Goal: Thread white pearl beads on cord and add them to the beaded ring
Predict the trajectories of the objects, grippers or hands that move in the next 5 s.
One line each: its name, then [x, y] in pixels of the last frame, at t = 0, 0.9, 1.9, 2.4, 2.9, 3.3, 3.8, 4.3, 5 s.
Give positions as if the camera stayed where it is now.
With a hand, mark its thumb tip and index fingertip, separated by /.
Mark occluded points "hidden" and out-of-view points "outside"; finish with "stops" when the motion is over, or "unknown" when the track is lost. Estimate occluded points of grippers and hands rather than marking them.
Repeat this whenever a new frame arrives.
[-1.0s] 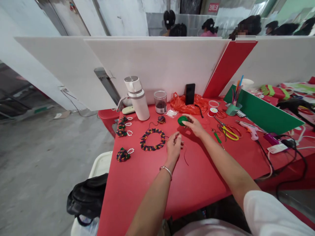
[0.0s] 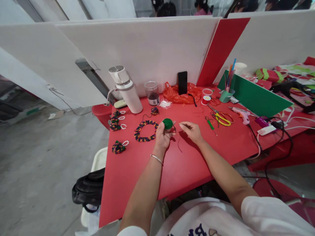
green yarn ball: [168, 124] [186, 120] [184, 104] stops
left hand: [164, 121]/[168, 121] [177, 126]/[180, 129] [191, 155]/[194, 158] [181, 129]/[179, 138] [182, 133]/[181, 129] [183, 133]/[183, 130] [183, 133]/[182, 130] [182, 132]/[183, 129] [181, 131]/[181, 128]
right hand: [180, 125]/[178, 125] [186, 123]/[185, 117] [181, 102]/[183, 102] [178, 112]/[177, 108] [177, 113]/[174, 110] [176, 116]/[173, 114] [178, 118]/[175, 117] [179, 122]/[175, 120] [180, 124]/[176, 122]

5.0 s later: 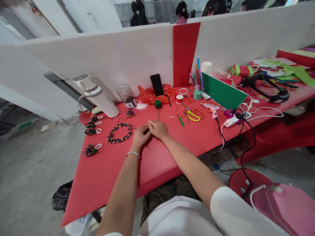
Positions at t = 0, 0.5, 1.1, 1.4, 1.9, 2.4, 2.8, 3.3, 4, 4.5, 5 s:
left hand: [151, 130]/[153, 127] [151, 130]/[153, 127] [150, 128]/[152, 126] [151, 129]/[153, 127] [150, 124]/[152, 123] [152, 125]/[146, 113] [158, 124]/[150, 113] [159, 126]/[153, 115] [158, 126]/[154, 118] [157, 125]/[155, 119] [153, 121]/[154, 120]
right hand: [150, 124]/[147, 122] [150, 123]/[147, 121] [149, 122]/[146, 120] [149, 122]/[147, 119] [151, 121]/[148, 117] [151, 119]/[154, 109] [176, 114]/[181, 105] [182, 117]/[184, 110] [187, 114]/[189, 110] [195, 113]/[195, 111] [177, 101]/[181, 92]

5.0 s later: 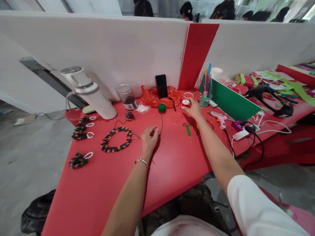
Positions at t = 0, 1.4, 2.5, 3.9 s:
spool of red thread: [186, 104] [171, 116] [173, 115] [171, 108]
left hand: [157, 129]/[158, 127] [155, 128]/[154, 130] [149, 131]/[150, 131] [156, 133]/[157, 137]
right hand: [183, 107]/[189, 97] [174, 114]/[174, 111] [173, 119]/[172, 112] [160, 133]/[155, 125]

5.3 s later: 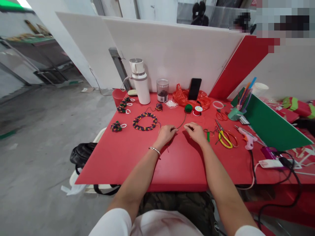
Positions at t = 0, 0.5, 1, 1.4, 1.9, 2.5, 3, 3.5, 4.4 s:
small bag of white pearl beads: [171, 104] [171, 104] [171, 104] [171, 104] [171, 104] [171, 104] [174, 104] [173, 118] [171, 117]
left hand: [176, 130]/[177, 132] [177, 130]/[178, 132] [176, 121]/[175, 126] [175, 128]/[175, 130] [176, 127]/[177, 127] [173, 116]/[175, 115] [178, 108]/[176, 105] [172, 121]/[172, 115] [171, 116]/[170, 113]
right hand: [185, 126]/[183, 128] [178, 133]/[174, 129] [181, 129]/[179, 130] [184, 127]/[181, 128] [188, 124]/[185, 124] [185, 121]/[182, 122] [185, 120]/[183, 122] stops

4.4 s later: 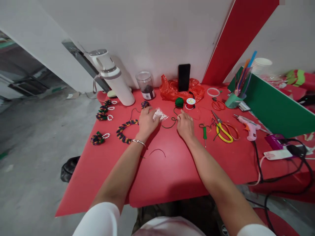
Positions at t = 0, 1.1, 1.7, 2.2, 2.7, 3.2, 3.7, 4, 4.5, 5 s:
small bag of white pearl beads: [160, 115] [160, 116] [159, 117] [162, 122] [161, 123] [162, 124] [163, 123] [160, 123] [158, 124] [158, 125]
left hand: [159, 115]/[158, 111] [154, 116]/[157, 113] [157, 121]/[155, 113] [154, 121]/[157, 116] [155, 120]/[158, 119] [160, 122]/[161, 122] [161, 124]/[161, 118] [160, 124]/[158, 116] [159, 122]/[157, 118] [159, 121]/[156, 115]
right hand: [179, 117]/[176, 117] [185, 113]/[183, 114] [175, 116]/[174, 117] [172, 114]/[171, 115] [168, 118]/[166, 117] [170, 117]/[167, 114] [173, 115]/[171, 115] [173, 116]/[170, 116] [174, 114]/[172, 116] [172, 118]/[166, 118]

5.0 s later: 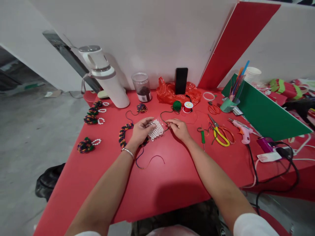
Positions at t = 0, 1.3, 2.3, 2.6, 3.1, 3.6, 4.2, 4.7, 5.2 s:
small bag of white pearl beads: [156, 130] [151, 119] [149, 118] [148, 118] [150, 118] [142, 118] [161, 122] [163, 122] [165, 120]
small multicolored yarn ball: [142, 108] [142, 108] [142, 108] [142, 108] [142, 108] [142, 108] [153, 114] stops
left hand: [157, 126]/[154, 119] [149, 119]/[147, 117] [146, 118]/[145, 115] [145, 118]/[144, 115] [147, 118]/[145, 115] [139, 116]/[139, 115] [161, 120]/[159, 118] [166, 125]/[163, 116] [166, 128]/[163, 115]
right hand: [170, 123]/[164, 122] [177, 118]/[176, 118] [166, 162]/[167, 165] [149, 167]/[149, 168] [174, 126]/[174, 127] [143, 112]/[140, 107] [180, 122]/[176, 116] [169, 119]/[170, 120] [168, 122]/[171, 120]

